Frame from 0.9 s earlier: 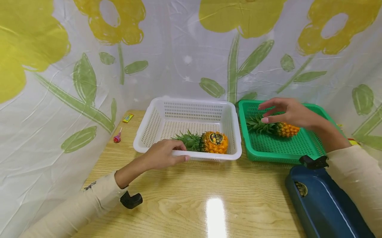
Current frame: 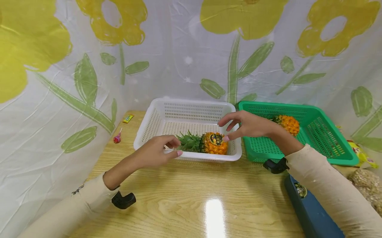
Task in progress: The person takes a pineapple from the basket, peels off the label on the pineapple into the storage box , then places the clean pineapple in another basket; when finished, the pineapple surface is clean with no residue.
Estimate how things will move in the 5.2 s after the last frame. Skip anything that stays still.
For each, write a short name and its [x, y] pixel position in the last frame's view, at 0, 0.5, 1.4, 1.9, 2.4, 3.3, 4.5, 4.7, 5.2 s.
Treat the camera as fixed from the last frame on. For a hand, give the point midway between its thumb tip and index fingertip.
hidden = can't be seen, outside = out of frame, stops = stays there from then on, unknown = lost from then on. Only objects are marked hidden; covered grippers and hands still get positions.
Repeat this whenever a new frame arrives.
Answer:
small orange pineapple with green crown: [205, 143] [205, 143] [205, 143] [205, 143] [205, 143] [205, 143] [203, 138] [202, 137] [202, 133]
round black and yellow label: [215, 139] [215, 139] [215, 139] [215, 139] [215, 139] [219, 139] [217, 135] [217, 134] [218, 130]
left hand: [177, 149] [153, 132] [147, 134] stops
right hand: [216, 132] [206, 129] [203, 129] [200, 133] [200, 139] [199, 142] [197, 136] [196, 135] [198, 130]

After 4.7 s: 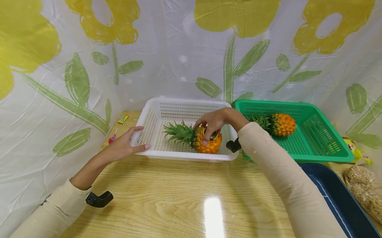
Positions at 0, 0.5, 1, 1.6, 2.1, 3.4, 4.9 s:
small orange pineapple with green crown: [198, 138] [199, 133] [204, 131] [208, 133] [214, 143] [225, 196] [221, 191]
round black and yellow label: [213, 134] [215, 130] [220, 127] [226, 129] [233, 139] [240, 192] [235, 186]
left hand: [143, 135] [143, 136] [143, 136] [143, 136] [143, 136] [143, 136] [161, 145]
right hand: [192, 135] [194, 130] [199, 127] [204, 129] [209, 140] [221, 193] [219, 185]

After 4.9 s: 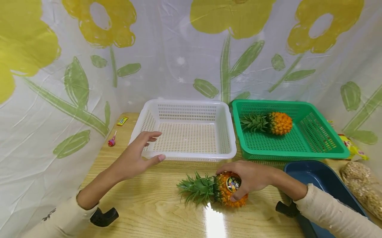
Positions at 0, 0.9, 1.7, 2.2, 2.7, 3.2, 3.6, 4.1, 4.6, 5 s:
left hand: [160, 145] [186, 167] [200, 182] stops
right hand: [217, 184] [217, 184] [217, 184] [216, 183] [218, 178] [225, 178] [228, 178] [232, 179] [232, 179] [234, 182]

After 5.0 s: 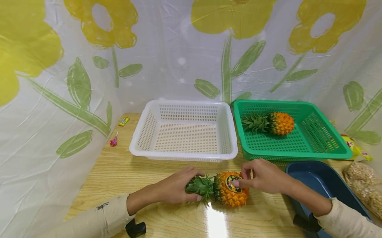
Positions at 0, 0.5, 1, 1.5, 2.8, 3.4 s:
round black and yellow label: [234, 183] [234, 184] [233, 180] [243, 171] [278, 162] [299, 177]
right hand: [235, 182] [233, 182] [232, 180] [239, 167] [279, 165] [292, 169]

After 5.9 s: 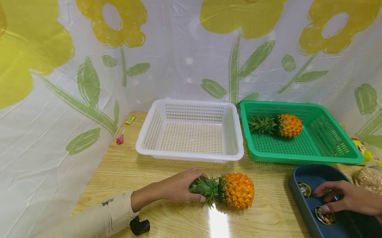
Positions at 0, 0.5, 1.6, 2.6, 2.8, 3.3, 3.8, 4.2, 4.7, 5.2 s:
small orange pineapple with green crown: [226, 190] [225, 190] [226, 190] [225, 190] [225, 189] [224, 189] [225, 188] [232, 189] [243, 191] [261, 182]
left hand: [203, 188] [203, 187] [203, 187] [203, 187] [203, 187] [203, 187] [203, 188] [203, 186] [200, 181] [194, 165]
right hand: [310, 196] [300, 178] [255, 171] [228, 176] [224, 180] [222, 183] [224, 183] [230, 184] [241, 184] [260, 174]

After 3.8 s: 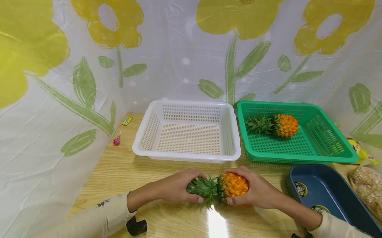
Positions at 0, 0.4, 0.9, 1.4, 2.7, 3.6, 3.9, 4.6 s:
small orange pineapple with green crown: [223, 188] [229, 189] [240, 191] [257, 182] [280, 154] [283, 134] [286, 132] [292, 129]
left hand: [201, 188] [201, 186] [197, 181] [191, 165] [180, 154] [180, 157] stops
right hand: [221, 183] [227, 184] [238, 184] [256, 174] [278, 145] [281, 129] [283, 125] [289, 121]

